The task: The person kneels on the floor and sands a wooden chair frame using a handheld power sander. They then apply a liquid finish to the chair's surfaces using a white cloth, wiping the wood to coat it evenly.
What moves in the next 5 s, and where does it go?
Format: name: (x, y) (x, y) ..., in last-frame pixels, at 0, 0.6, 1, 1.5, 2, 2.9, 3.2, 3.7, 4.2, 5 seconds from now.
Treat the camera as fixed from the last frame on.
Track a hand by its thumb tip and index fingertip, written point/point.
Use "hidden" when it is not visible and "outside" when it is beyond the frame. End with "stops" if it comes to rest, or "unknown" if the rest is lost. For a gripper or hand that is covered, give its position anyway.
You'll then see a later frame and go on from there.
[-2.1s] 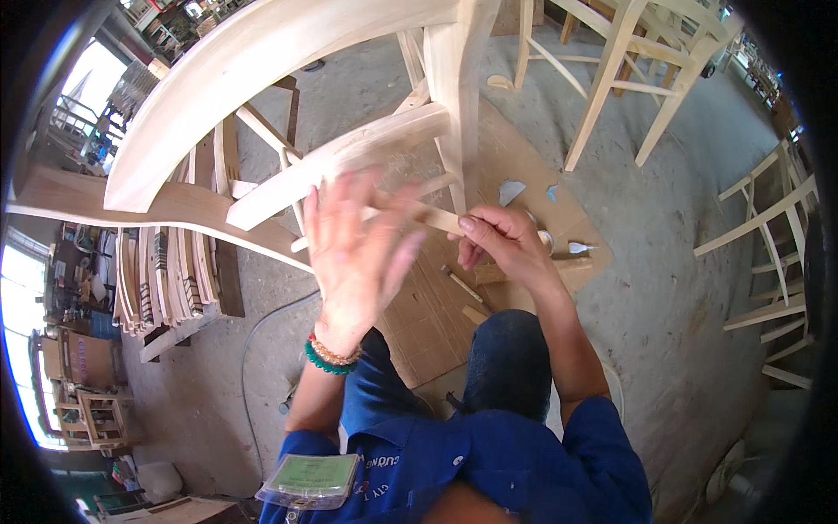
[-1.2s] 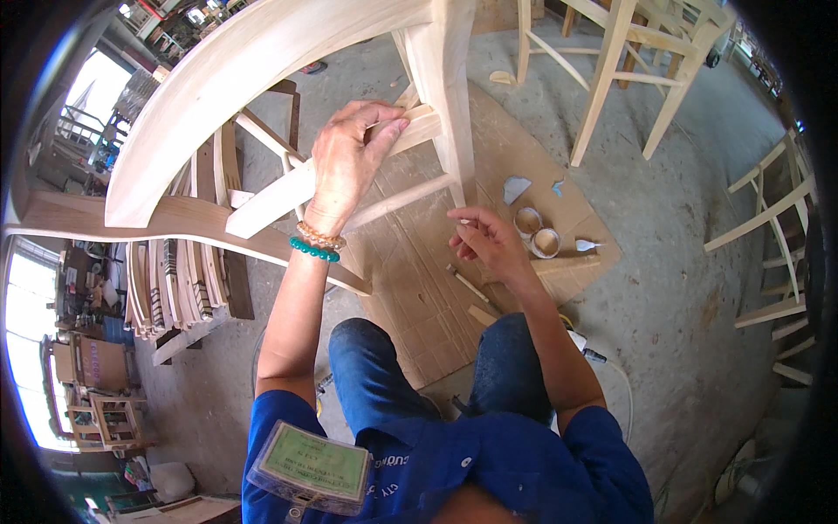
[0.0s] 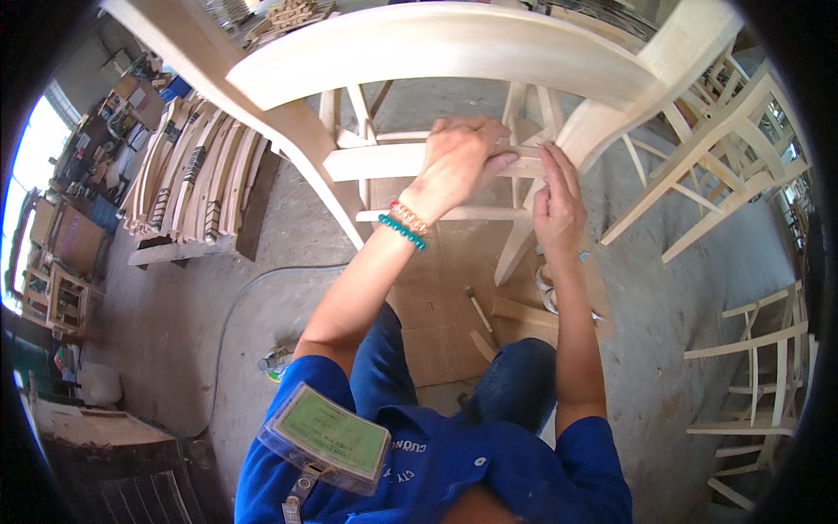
thin wood strip: (521, 152) (488, 205) (491, 255) hidden hidden (436, 250) (476, 277) (507, 180) (533, 146) (482, 257)
power sander with yellow-rimmed disc: hidden hidden hidden hidden hidden hidden (561, 351) (563, 339) (551, 328) (549, 327)
left hand: (508, 154)/(503, 135) (456, 184)/(453, 184) (348, 181)/(368, 174) (297, 207)/(328, 154) (262, 242)/(275, 224) (421, 264)/(436, 262) (462, 285)/(469, 288) (482, 192)/(499, 169) (518, 153)/(523, 136) (471, 269)/(485, 251)
right hand: (550, 186)/(547, 146) (511, 225)/(516, 219) (488, 294)/(490, 302) (507, 313)/(501, 296) (537, 309)/(533, 291) (541, 384)/(560, 361) (567, 354)/(584, 329) (593, 334)/(573, 309) (582, 327)/(555, 315) (578, 327)/(554, 310)

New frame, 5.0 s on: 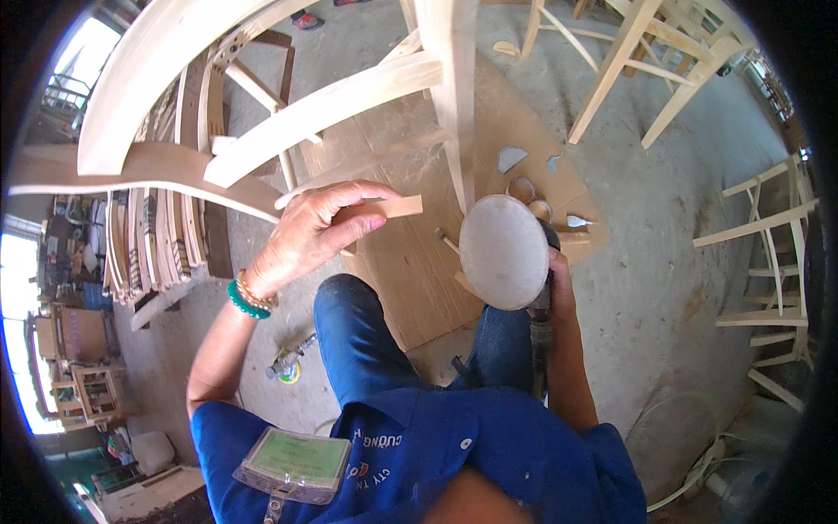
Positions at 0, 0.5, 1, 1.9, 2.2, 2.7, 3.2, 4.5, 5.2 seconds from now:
thin wood strip: (390, 207) (400, 265) (405, 257) (399, 254) (398, 250) (403, 254) (406, 259) (407, 262) (405, 270)
power sander with yellow-rimmed disc: (516, 255) (482, 278) (482, 276) (478, 273) (473, 276) stops
left hand: (382, 225)/(393, 199) (388, 266)/(386, 264) (391, 258)/(384, 253) (386, 258)/(380, 257) (384, 256)/(379, 252) (389, 253)/(382, 251) (392, 255)/(384, 255) (397, 258)/(387, 260) (397, 266)/(385, 264)
right hand: (547, 248)/(517, 233) (501, 274)/(489, 222) (497, 272)/(484, 223) (492, 270)/(482, 221) (487, 273)/(475, 223) (486, 269)/(474, 224) (487, 270)/(475, 223) (490, 268)/(476, 225) (486, 273)/(469, 227)

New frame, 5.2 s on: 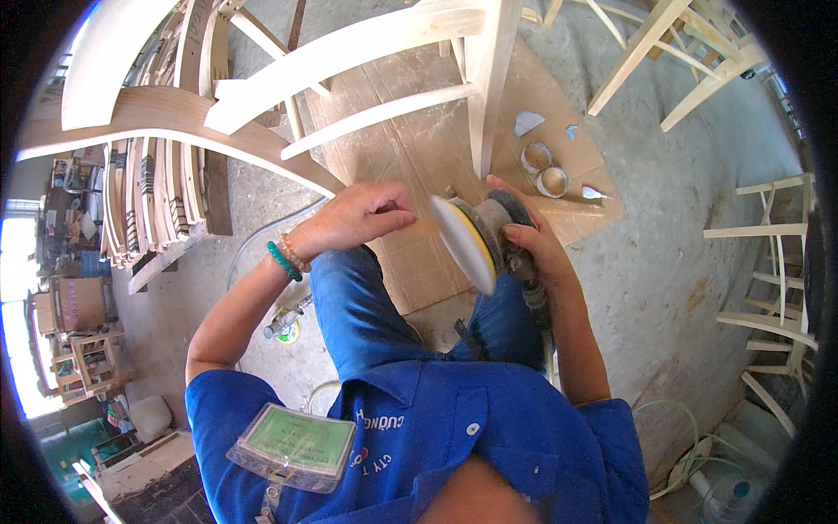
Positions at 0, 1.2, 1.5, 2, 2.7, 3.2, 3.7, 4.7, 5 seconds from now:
thin wood strip: (422, 225) (437, 7) (455, 7) (456, 12) (465, 12) (458, 10) (453, 14) (410, 14) (426, 5)
power sander with yellow-rimmed disc: (488, 238) (494, 226) (496, 227) (495, 227) (503, 226) (509, 220) (506, 219) (582, 280) (572, 285)
left hand: (413, 221)/(400, 219) (418, 25)/outside (437, 21)/outside (442, 23)/(444, 9) (438, 27)/(449, 11) (436, 22)/(432, 11) (423, 28)/(423, 13) (396, 30)/(406, 23) (385, 21)/(388, 13)
right hand: (508, 234)/(491, 185) (523, 217)/(507, 174) (527, 220)/(512, 177) (525, 218)/(510, 172) (528, 219)/(512, 174) (534, 214)/(515, 172) (529, 213)/(514, 171) (582, 288)/(610, 273) (568, 290)/(595, 270)

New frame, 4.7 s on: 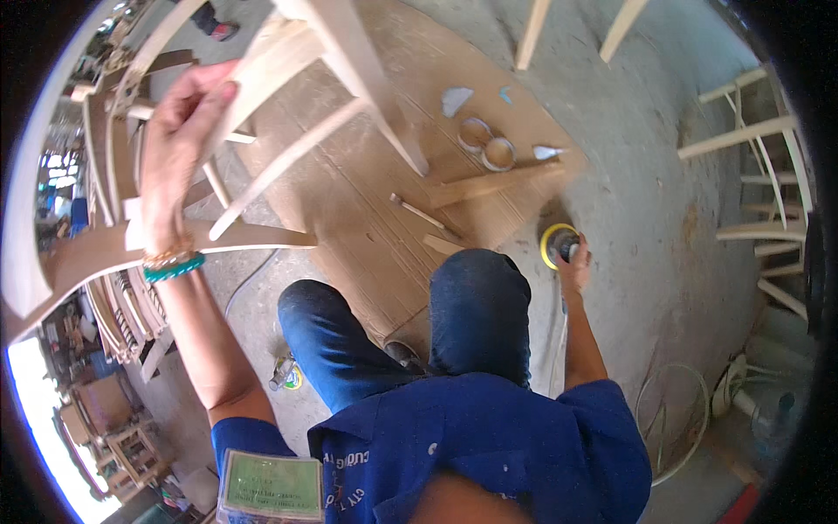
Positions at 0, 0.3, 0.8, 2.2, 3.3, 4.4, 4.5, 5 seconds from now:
thin wood strip: (259, 55) (278, 35) (280, 43) (293, 38) (300, 36) (298, 45) (294, 44) (290, 42)
small white glue bottle: (546, 152) (546, 152) (549, 156) (371, 45) (326, 53) (299, 89) (293, 90) (265, 107)
left hand: (249, 80)/(261, 64) (237, 74)/(244, 60) (244, 77)/(249, 68) (255, 60)/(262, 59) (260, 58)/(268, 54) (248, 78)/(275, 62) (244, 81)/(272, 62) (245, 72)/(272, 54)
right hand: (563, 256)/(589, 234) (549, 261)/(572, 233) (542, 161)/(554, 152) (398, 60)/(406, 39) (354, 58)/(368, 40) (333, 85)/(352, 76) (333, 87)/(349, 78) (301, 103)/(314, 89)

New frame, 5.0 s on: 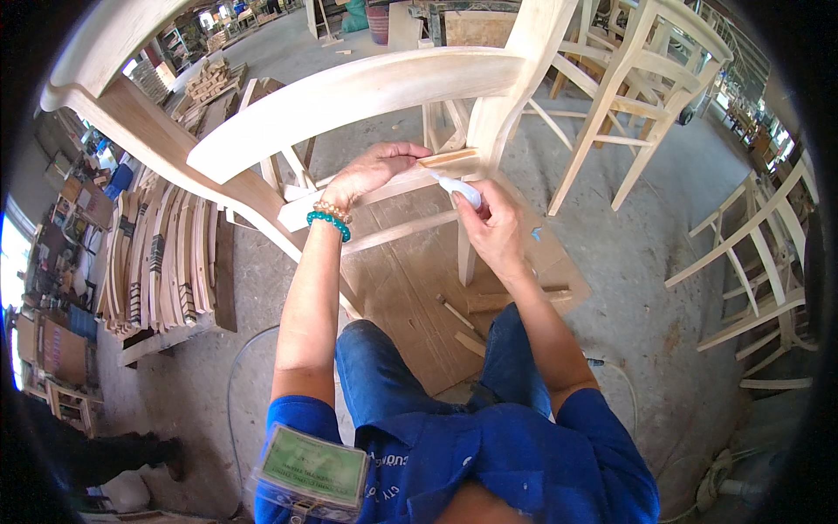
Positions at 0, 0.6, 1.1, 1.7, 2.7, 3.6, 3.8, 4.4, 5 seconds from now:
small white glue bottle: (461, 190) (465, 187) (486, 185) (494, 191) (483, 186) (492, 194) (506, 204) (447, 175) (467, 171)
left hand: (416, 162)/(430, 158) (416, 162)/(430, 159) (415, 162)/(429, 160) (417, 161)/(430, 159) (412, 165)/(426, 159) (410, 166)/(426, 158) (413, 168)/(425, 160) (414, 167)/(424, 159) (401, 184)/(411, 160)
right hand: (458, 197)/(466, 192) (461, 193)/(471, 189) (482, 189)/(490, 188) (491, 196)/(497, 194) (479, 192)/(489, 192) (490, 198)/(499, 200) (500, 208)/(508, 208) (438, 178)/(456, 160) (451, 174)/(466, 163)

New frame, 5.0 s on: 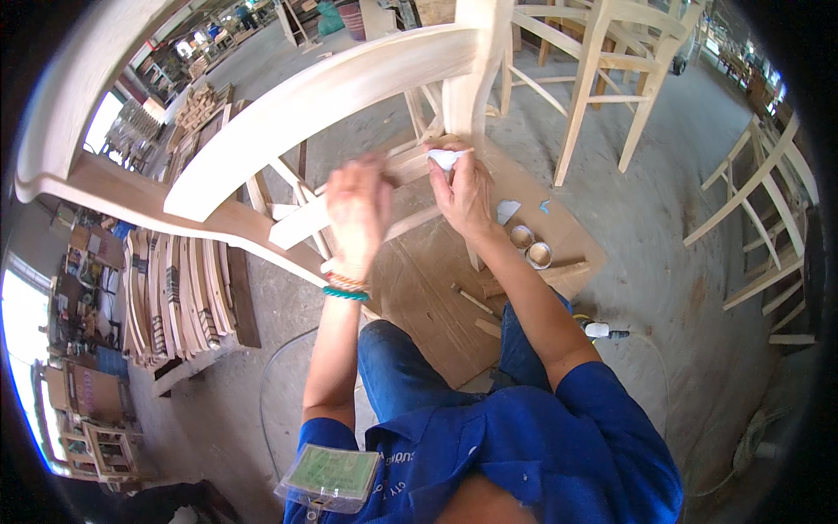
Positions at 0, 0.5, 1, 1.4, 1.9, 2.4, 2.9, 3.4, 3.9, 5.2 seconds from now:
thin wood strip: (409, 155) (394, 162) (393, 163) (394, 162) (415, 150) (427, 145) (432, 144) (425, 143) (412, 147) (389, 156)
small white glue bottle: (445, 159) (447, 157) (442, 157) (443, 159) (442, 159) (503, 233) (502, 240) (501, 242) (507, 237) (456, 173)
left hand: (378, 185)/(383, 159) (365, 194)/(350, 172) (367, 189)/(359, 180) (363, 181)/(357, 174) (409, 179)/(405, 164) (422, 171)/(427, 151) (424, 165)/(424, 146) (434, 172)/(440, 139) (383, 167)/(384, 160) (354, 176)/(352, 167)
right hand: (429, 164)/(442, 151) (433, 160)/(446, 151) (429, 163)/(442, 153) (430, 165)/(442, 152) (430, 163)/(441, 150) (493, 234)/(502, 227) (494, 243)/(506, 241) (493, 244)/(504, 239) (497, 241)/(507, 235) (452, 181)/(459, 171)

